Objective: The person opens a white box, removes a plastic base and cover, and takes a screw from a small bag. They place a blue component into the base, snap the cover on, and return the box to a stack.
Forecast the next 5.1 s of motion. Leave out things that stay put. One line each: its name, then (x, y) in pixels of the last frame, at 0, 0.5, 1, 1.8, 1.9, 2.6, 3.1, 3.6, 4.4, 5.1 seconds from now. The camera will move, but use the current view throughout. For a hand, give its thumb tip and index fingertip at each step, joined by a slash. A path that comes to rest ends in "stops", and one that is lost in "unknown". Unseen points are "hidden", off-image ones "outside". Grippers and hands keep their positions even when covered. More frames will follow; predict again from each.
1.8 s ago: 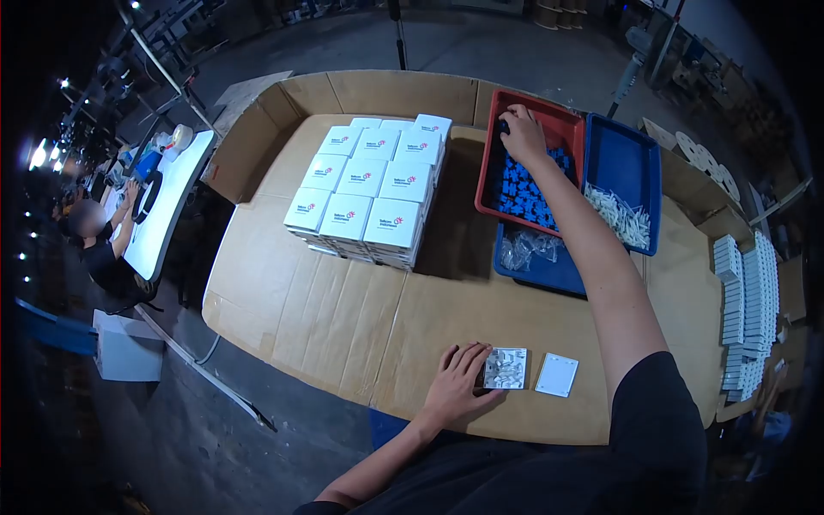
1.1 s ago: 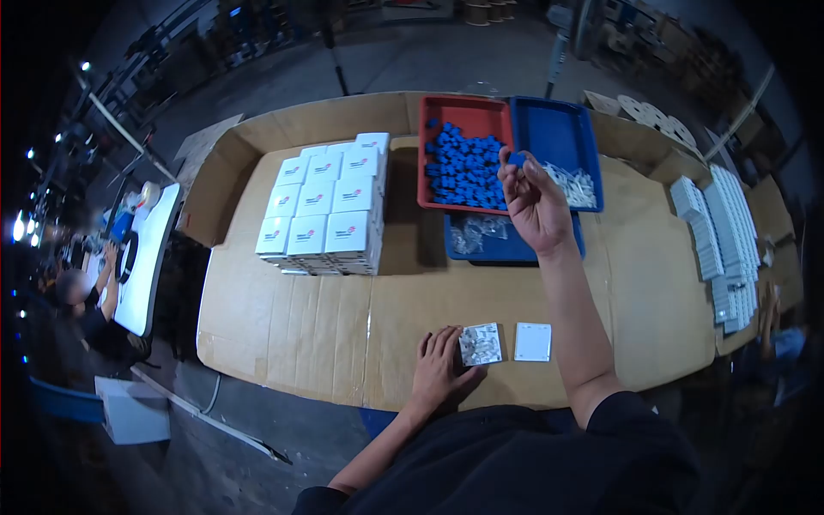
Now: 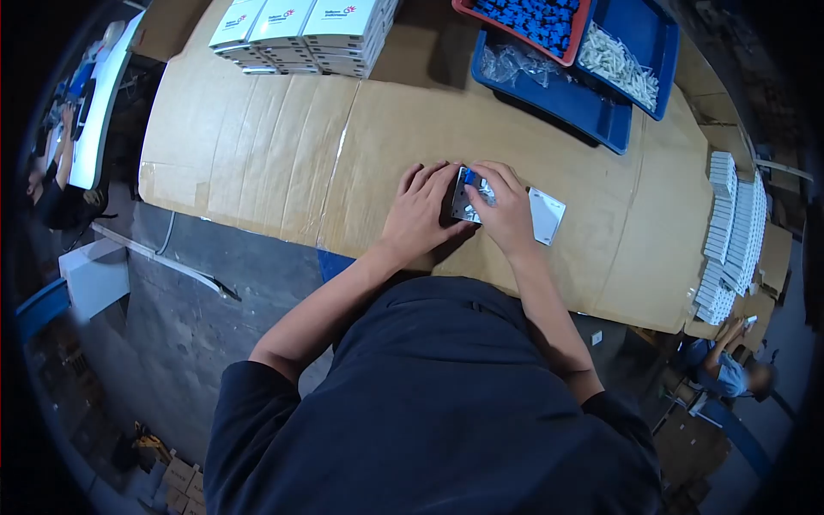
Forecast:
small blue connector: (470, 178) (466, 177) (485, 157) (491, 189) (491, 190) (481, 209) (485, 253) (522, 252) (529, 241) (523, 237)
white plastic box base: (472, 197) (471, 196) (472, 177) (471, 173) (471, 174) (471, 196) (478, 227) (504, 219) (505, 213) (498, 212)
white square cover with logo: (545, 215) (545, 215) (534, 213) (539, 203) (539, 202) (546, 193) (553, 188) (603, 197) (544, 191) (512, 203)
left hand: (468, 224)/(459, 164) (466, 223)/(458, 164) (451, 210)/(441, 157) (457, 206)/(452, 141) (457, 202)/(452, 139) (458, 181)/(462, 165) (476, 204)/(480, 201) (489, 171)/(529, 193) (488, 172)/(535, 197) (481, 174)/(525, 191)
right hand: (472, 188)/(476, 169) (470, 191)/(471, 174) (515, 220)/(526, 183) (530, 228)/(545, 198) (531, 225)/(544, 199) (549, 206)/(568, 181) (544, 210)/(568, 172) (660, 205)/(607, 153) (564, 193)/(536, 168) (521, 201)/(505, 181)

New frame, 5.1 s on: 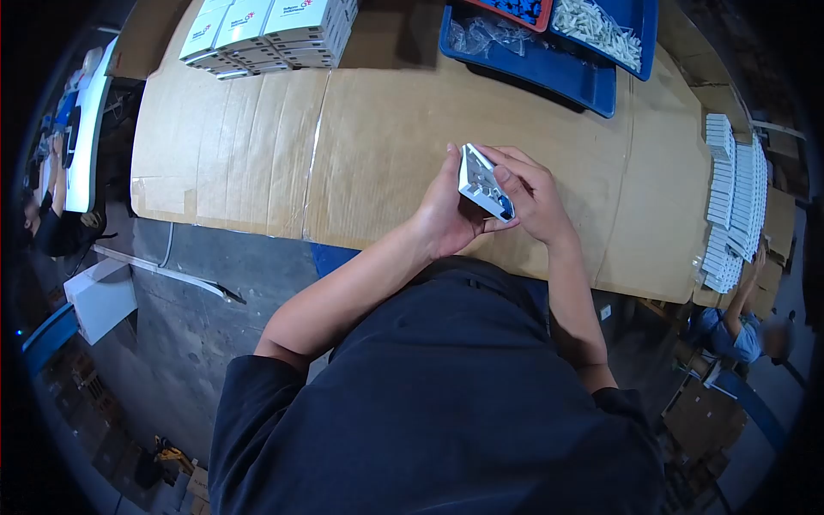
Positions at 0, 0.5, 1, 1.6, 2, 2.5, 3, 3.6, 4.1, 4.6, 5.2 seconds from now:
white plastic box base: (482, 185) (486, 194) (484, 197) (470, 190) (475, 175) (502, 168) (530, 161) (510, 171) (519, 156) (512, 173) (509, 171)
white square cover with logo: (489, 173) (492, 182) (490, 188) (477, 186) (487, 175) (506, 181) (526, 175) (508, 183) (516, 172) (510, 186) (508, 186)
left hand: (456, 146)/(505, 161) (462, 158)/(505, 170) (462, 162)/(503, 173) (452, 158)/(486, 168) (475, 149)/(500, 159) (504, 192)/(504, 173) (493, 182)/(486, 125) (500, 196)/(501, 163) (501, 184)/(493, 126) (503, 200)/(503, 156) (504, 196)/(501, 147)
right hand: (497, 168)/(481, 151) (495, 168)/(478, 168) (492, 172)/(477, 172) (479, 203)/(474, 163) (483, 204)/(491, 150) (478, 209)/(489, 164) (531, 183)/(541, 158) (515, 193)/(526, 167) (524, 187)/(530, 148) (518, 200)/(528, 164) (516, 198)/(524, 163)

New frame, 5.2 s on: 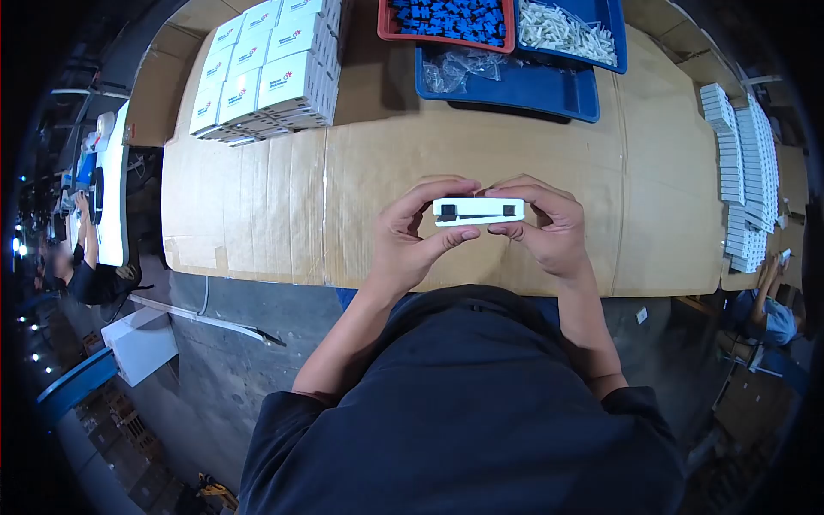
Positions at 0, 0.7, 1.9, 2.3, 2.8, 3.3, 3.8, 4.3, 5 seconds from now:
white plastic box base: (478, 207) (479, 211) (473, 214) (473, 213) (474, 209) (462, 211) (460, 207) (467, 198) (446, 167)
white square cover with logo: (479, 221) (479, 224) (473, 227) (474, 227) (474, 222) (466, 222) (463, 224) (467, 208) (443, 163)
left hand: (476, 231)/(466, 187) (460, 228)/(462, 199) (467, 237)/(463, 203) (466, 234)/(463, 204) (467, 232)/(464, 201) (467, 230)/(462, 198) (468, 221)/(459, 187) (454, 205)/(454, 190) (445, 190)/(426, 159)
right hand: (490, 230)/(490, 197) (471, 235)/(473, 198) (482, 235)/(486, 206) (480, 239)/(484, 204) (481, 231)/(484, 202) (483, 230)/(483, 194) (481, 224)/(487, 191) (479, 209)/(486, 180) (492, 195)/(507, 148)

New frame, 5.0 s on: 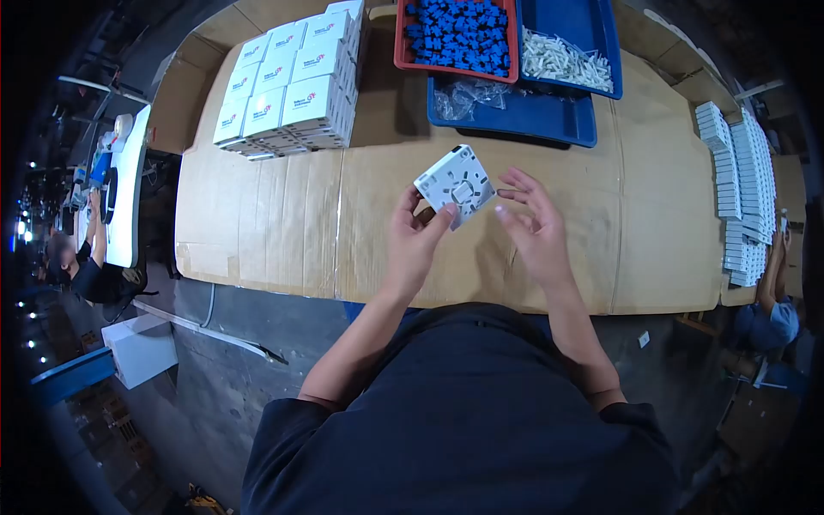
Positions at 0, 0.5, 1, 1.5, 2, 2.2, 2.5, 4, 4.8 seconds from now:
white plastic box base: (455, 187) (551, 180) (603, 195) (704, 247) (724, 238) (726, 231) (727, 225) hidden hidden
white square cover with logo: (452, 183) (541, 175) (598, 189) (704, 243) (724, 234) (726, 227) (727, 221) hidden hidden
left hand: (453, 207)/(437, 179) (489, 231)/(489, 193) (505, 244)/(507, 217) (548, 268)/(560, 250) (571, 279)/(584, 257) (570, 278)/(580, 258) (569, 275)/(578, 258) (531, 254)/(530, 239) (377, 260)/(373, 251)
right hand: (496, 212)/(509, 170) (521, 220)/(569, 157) (590, 203)/(621, 178) (696, 240)/(717, 256) (717, 230)/(735, 247) (720, 224)/(735, 240) (721, 222)/(729, 231) (545, 230)/(541, 219) (422, 74)/(419, 60)

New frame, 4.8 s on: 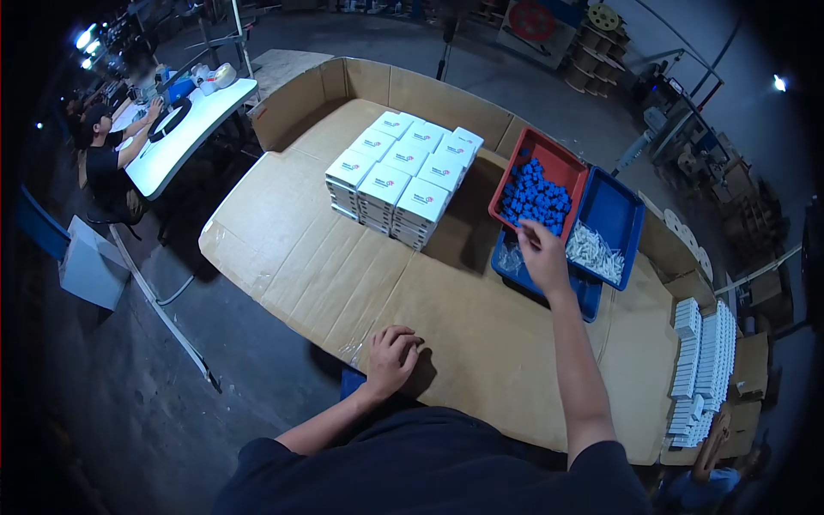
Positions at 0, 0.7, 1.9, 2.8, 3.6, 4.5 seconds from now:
closed white box with logo: (467, 138) (467, 137) (515, 100) (511, 356) (521, 336) (516, 336)
left hand: (415, 349)/(416, 341) (410, 342)/(407, 336) (414, 345)/(413, 338) (508, 338)/(518, 351) (520, 326)/(525, 337) (512, 327)/(522, 342)
right hand: (521, 234)/(522, 223) (470, 138)/(480, 148) (528, 116)/(534, 105) (528, 354)/(532, 331) (514, 357)/(530, 317) (519, 355)/(523, 321)

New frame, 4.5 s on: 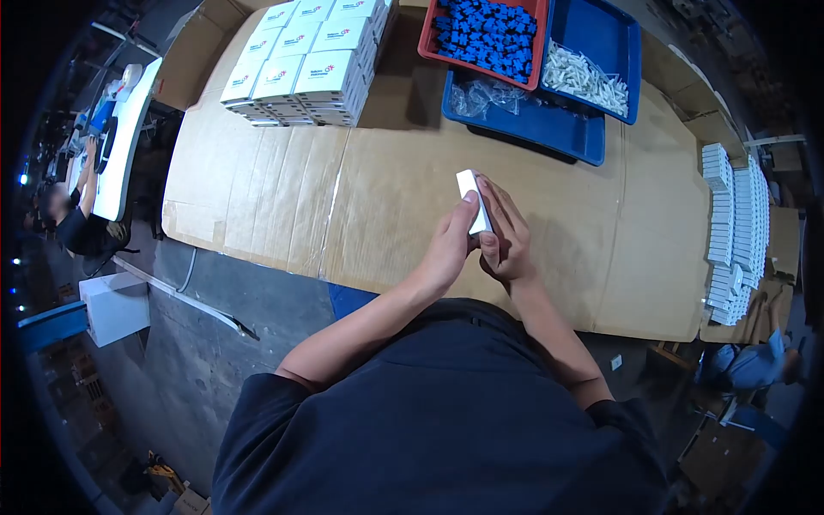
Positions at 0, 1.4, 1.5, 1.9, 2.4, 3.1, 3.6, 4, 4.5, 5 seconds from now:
closed white box with logo: (474, 203) (518, 207) (517, 207) (503, 209) (489, 213) (491, 210) (498, 201) (487, 209) (483, 203) (479, 202)
left hand: (467, 192)/(494, 207) (447, 502)/(468, 502) (451, 494)/(482, 481) (455, 499)/(481, 494) outside/(489, 514) (463, 463)/(462, 483) (412, 445)/(421, 454) (455, 194)/(478, 200) (478, 191)/(498, 200) (474, 190)/(494, 209)
right hand: (481, 232)/(481, 179) (539, 225)/(522, 181) (538, 225)/(523, 184) (525, 224)/(507, 185) (509, 229)/(495, 188) (511, 226)/(497, 186) (511, 222)/(503, 185) (498, 238)/(496, 179) (485, 234)/(493, 177) (490, 231)/(488, 178)

